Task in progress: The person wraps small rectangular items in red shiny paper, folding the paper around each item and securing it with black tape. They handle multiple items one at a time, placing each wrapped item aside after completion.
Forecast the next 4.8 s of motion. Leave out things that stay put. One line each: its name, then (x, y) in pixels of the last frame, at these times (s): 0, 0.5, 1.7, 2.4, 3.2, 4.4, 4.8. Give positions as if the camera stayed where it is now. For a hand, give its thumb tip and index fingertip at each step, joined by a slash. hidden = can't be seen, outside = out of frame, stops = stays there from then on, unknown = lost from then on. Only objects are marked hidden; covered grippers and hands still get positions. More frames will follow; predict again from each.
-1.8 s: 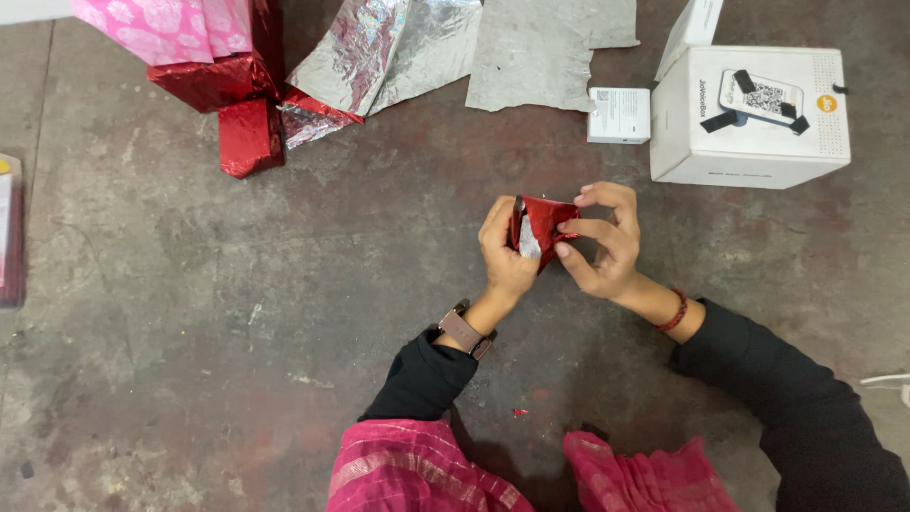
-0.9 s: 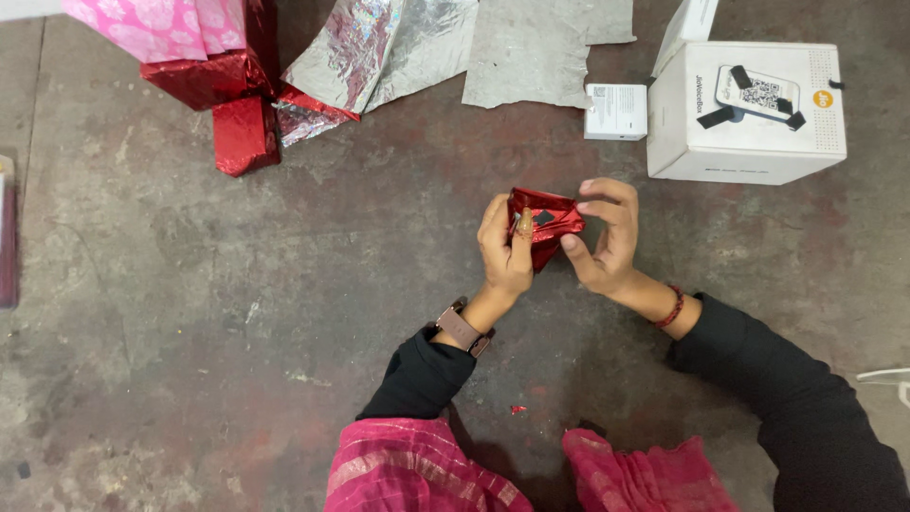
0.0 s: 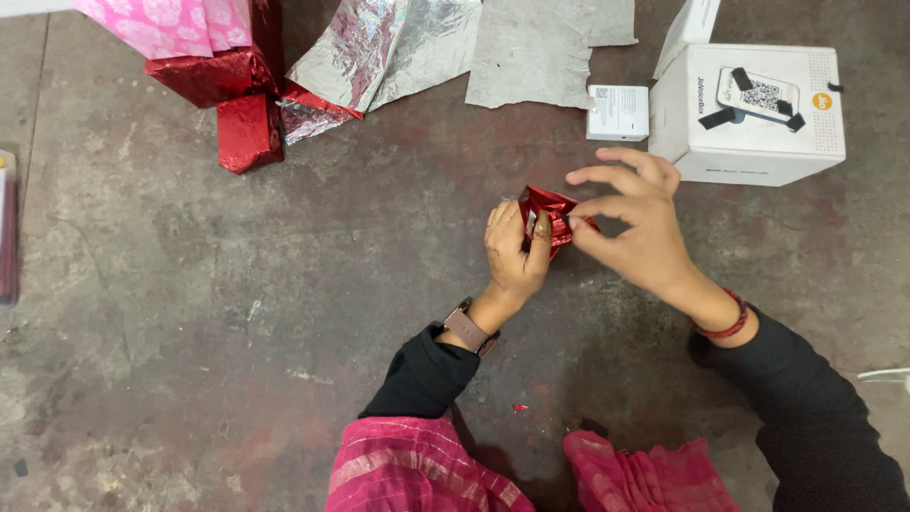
left hand: (544, 218)/(544, 212) (545, 215)/(544, 215) (537, 213)/(540, 204) (546, 219)/(539, 203) (541, 214)/(524, 184) (543, 218)/(531, 189) (547, 219)/(543, 199)
right hand: (573, 225)/(575, 223) (683, 165)/(688, 171) (564, 223)/(558, 203) (592, 207)/(576, 200) (563, 217)/(559, 204) (567, 213)/(561, 200) (565, 207)/(564, 190)

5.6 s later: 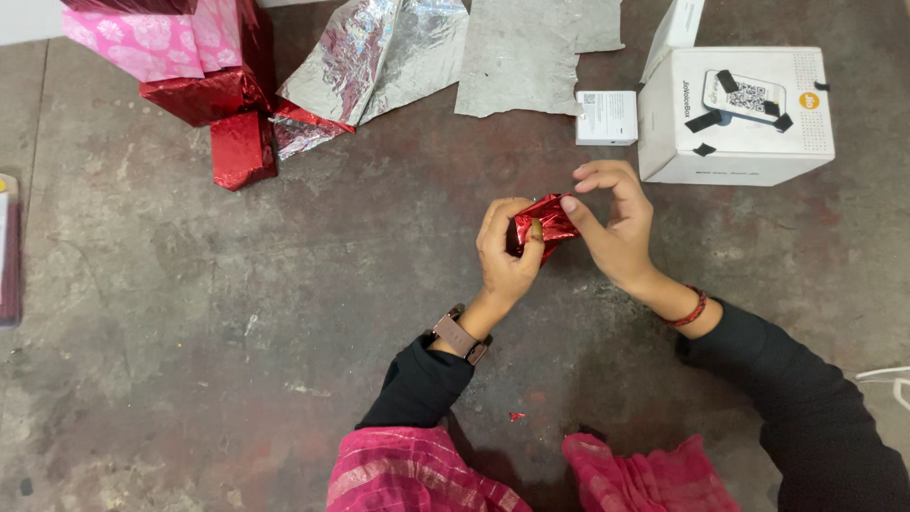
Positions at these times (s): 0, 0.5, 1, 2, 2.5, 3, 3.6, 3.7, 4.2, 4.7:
small box wrapped in red foil paper: (546, 225) (543, 224) (540, 221) (536, 225) (541, 221) (540, 219) (535, 217) (535, 215) stops
left hand: (535, 226)/(530, 207) (537, 226)/(531, 208) (525, 220)/(519, 205) (517, 224)/(521, 209) (519, 222)/(528, 221) (518, 222)/(528, 225) (532, 212)/(515, 195) (533, 212)/(516, 195) (537, 212)/(514, 186) (538, 212)/(515, 187)
right hand: (566, 202)/(580, 191) (560, 206)/(566, 201) (553, 214)/(548, 189) (546, 240)/(539, 203) (545, 234)/(543, 225) (545, 229)/(538, 221) (545, 225)/(539, 218) (547, 221)/(541, 214) (549, 226)/(545, 202) (703, 168)/(720, 154)

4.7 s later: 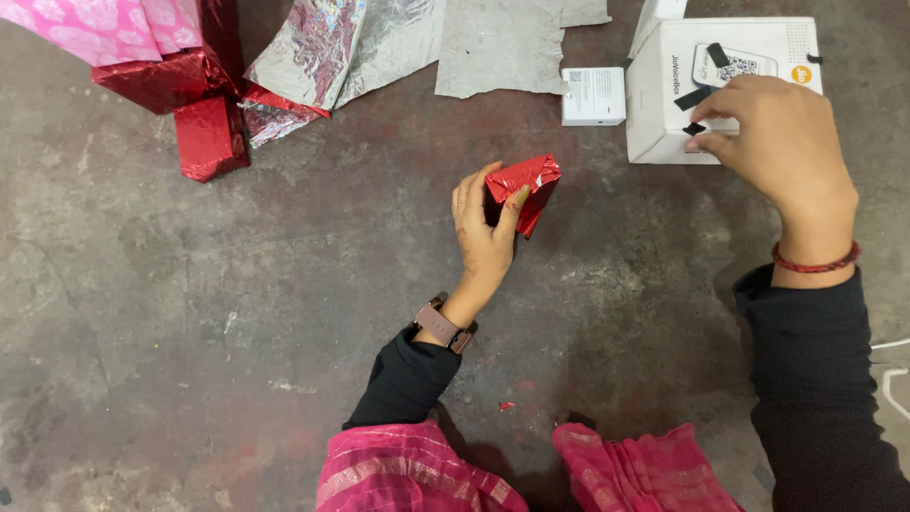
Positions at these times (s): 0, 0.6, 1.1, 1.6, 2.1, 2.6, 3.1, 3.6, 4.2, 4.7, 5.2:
small piece of black tape: (694, 129) (615, 163) (540, 194) (535, 197) (534, 195) (544, 193) (549, 200) (541, 199) (534, 201) stops
right hand: (691, 141)/(709, 125) (552, 195)/(557, 194) (549, 208)/(539, 204) (545, 209)/(539, 204) (549, 204)/(534, 198) (555, 199)/(554, 191) (567, 196)/(561, 189) (552, 205)/(554, 196) (539, 213)/(541, 205) (535, 211)/(536, 203) (532, 216)/(538, 207)

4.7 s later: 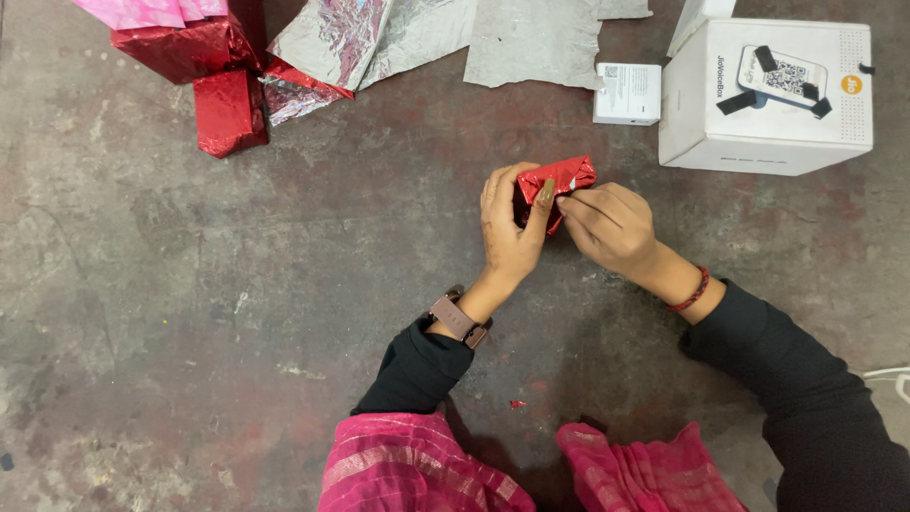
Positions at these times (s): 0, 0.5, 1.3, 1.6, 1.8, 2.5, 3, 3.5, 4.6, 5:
small box wrapped in red foil paper: (553, 186) (554, 188) (554, 188) (556, 187) (555, 189) (556, 190) (559, 188) (539, 160) (538, 173) (534, 180)
small piece of black tape: (563, 196) (564, 198) (562, 199) (562, 198) hidden hidden hidden (496, 157) hidden hidden
left hand: (550, 188)/(534, 167) (551, 190)/(535, 169) (551, 189)/(535, 169) (552, 189)/(536, 168) (552, 189)/(536, 169) (552, 189)/(536, 170) (558, 190)/(540, 168) (488, 165)/(485, 155) (523, 200)/(499, 167) (501, 185)/(494, 179)
right hand: (561, 206)/(564, 199) (558, 211)/(565, 202) (563, 203)/(574, 195) (564, 202)/(575, 194) (561, 202)/(574, 197) (557, 205)/(578, 196) (563, 196)/(579, 191) (573, 196)/(606, 134) (558, 198)/(575, 168) (551, 206)/(566, 176)

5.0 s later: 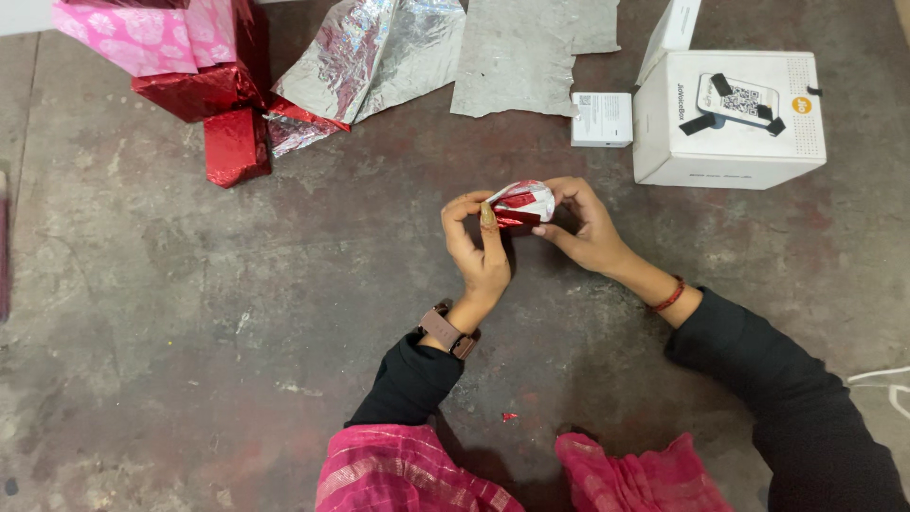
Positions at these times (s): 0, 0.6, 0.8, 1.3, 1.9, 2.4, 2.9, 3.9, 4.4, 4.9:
small box wrapped in red foil paper: (520, 206) (520, 205) (519, 209) (517, 211) (527, 221) (530, 228) (535, 227) stops
left hand: (490, 211)/(483, 205) (511, 224)/(492, 181) (522, 222)/(505, 191) (517, 221)/(507, 195) (523, 231)/(519, 205) (525, 236)/(527, 209) (535, 236)/(531, 207) (535, 236)/(531, 207) (516, 226)/(528, 198) (532, 234)/(530, 206)
right hand: (538, 230)/(550, 202) (539, 227)/(545, 200) (538, 226)/(548, 210) (561, 215)/(569, 184) (562, 243)/(564, 221) (570, 264)/(566, 227) (547, 264)/(564, 231) (567, 266)/(555, 218) (575, 282)/(550, 228) (574, 285)/(548, 229)

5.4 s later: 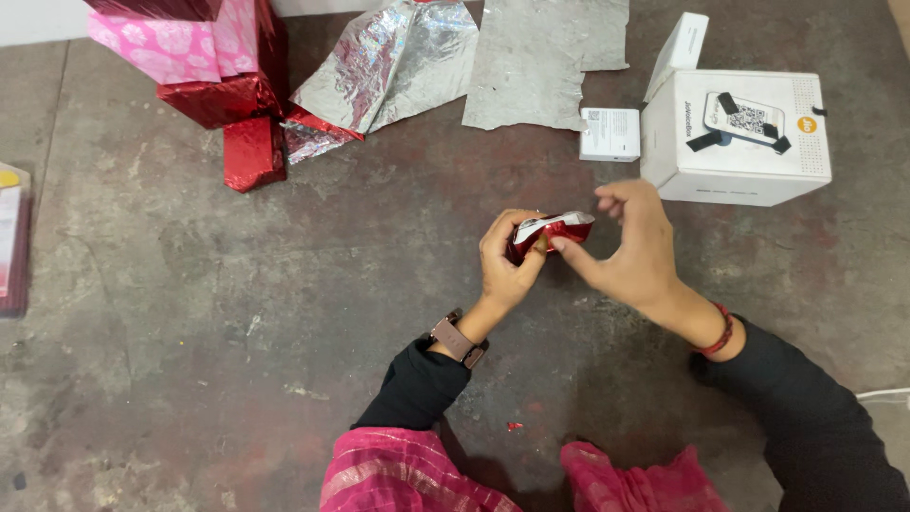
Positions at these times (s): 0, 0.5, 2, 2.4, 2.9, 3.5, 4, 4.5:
left hand: (538, 240)/(539, 220) (546, 241)/(545, 221) (551, 236)/(550, 216) (552, 239)/(551, 217) (555, 237)/(521, 227) (533, 238)/(536, 227) (533, 237)/(535, 214) (531, 235)/(534, 225)
right hand: (562, 240)/(606, 194) (573, 232)/(587, 222) (580, 230)/(583, 230) (572, 234)/(583, 192) (570, 233)/(570, 215) (571, 230)/(569, 215) (570, 234)/(569, 218) (569, 232)/(564, 223)

